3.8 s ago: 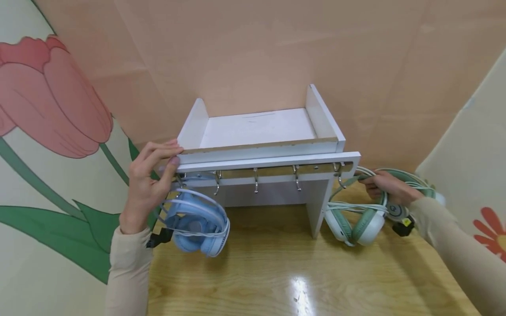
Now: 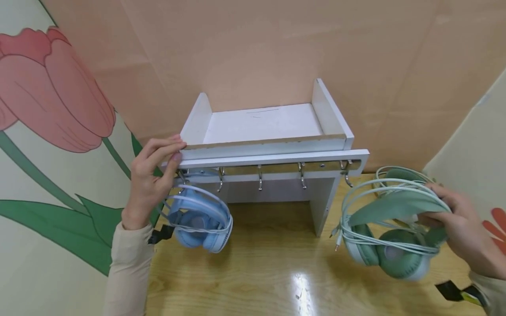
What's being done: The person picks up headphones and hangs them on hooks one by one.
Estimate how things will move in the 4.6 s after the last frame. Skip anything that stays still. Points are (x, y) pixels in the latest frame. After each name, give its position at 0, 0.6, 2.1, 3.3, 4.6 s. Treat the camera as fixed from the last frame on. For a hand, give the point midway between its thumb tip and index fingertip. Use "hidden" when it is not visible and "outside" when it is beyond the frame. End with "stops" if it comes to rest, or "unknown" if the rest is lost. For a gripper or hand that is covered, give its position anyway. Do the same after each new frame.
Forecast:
green and white headphones: hidden (388, 242) (355, 236) (323, 236) (305, 238)

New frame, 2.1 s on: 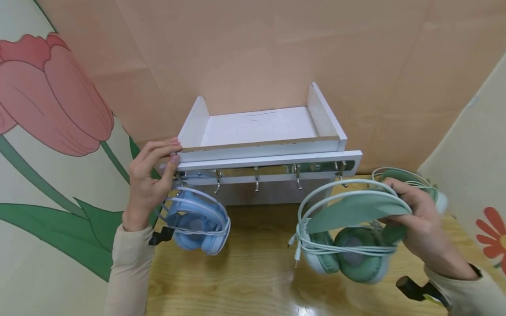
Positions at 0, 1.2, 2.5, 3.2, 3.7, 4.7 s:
green and white headphones: (350, 235) (319, 235) (301, 238) (293, 235) (286, 232) (277, 232)
right hand: (387, 205) (354, 205) (334, 210) (324, 211) (318, 209) (303, 208)

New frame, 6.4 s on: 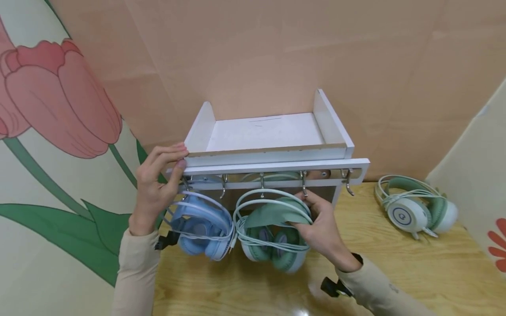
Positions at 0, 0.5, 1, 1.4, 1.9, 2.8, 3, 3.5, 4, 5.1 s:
right hand: (296, 210) (296, 211) (294, 212) (295, 213) (295, 213) (306, 216) (312, 216) (327, 216) (343, 213) (389, 190)

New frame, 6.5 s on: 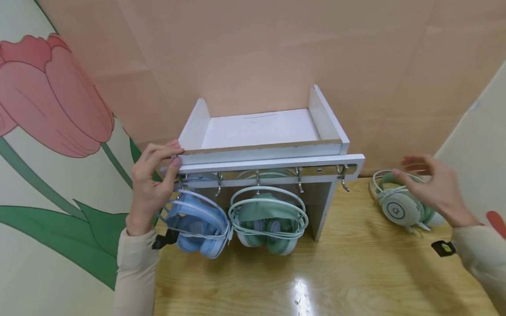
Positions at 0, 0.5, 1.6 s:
right hand: (410, 167) (417, 166) (434, 168)

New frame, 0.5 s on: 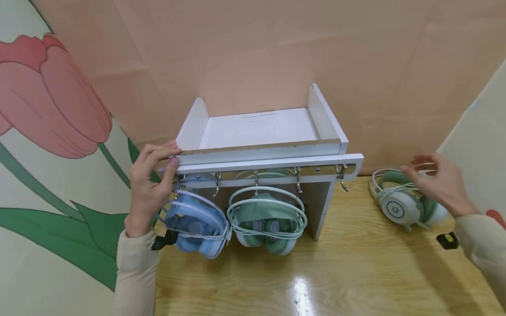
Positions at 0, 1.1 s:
right hand: (417, 165) (433, 167)

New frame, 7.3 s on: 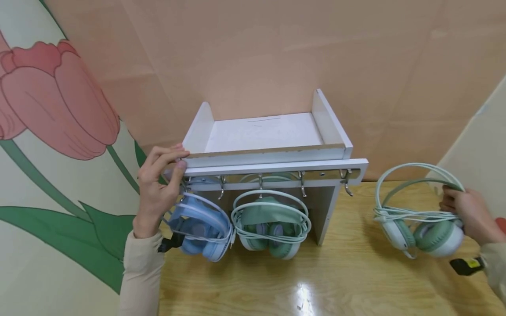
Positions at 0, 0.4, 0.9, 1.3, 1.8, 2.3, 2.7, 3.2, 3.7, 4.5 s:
green and white headphones: (420, 214) (425, 217) (434, 221) (442, 230) (439, 235) (439, 237) (434, 239) (427, 240) (411, 237) (396, 233)

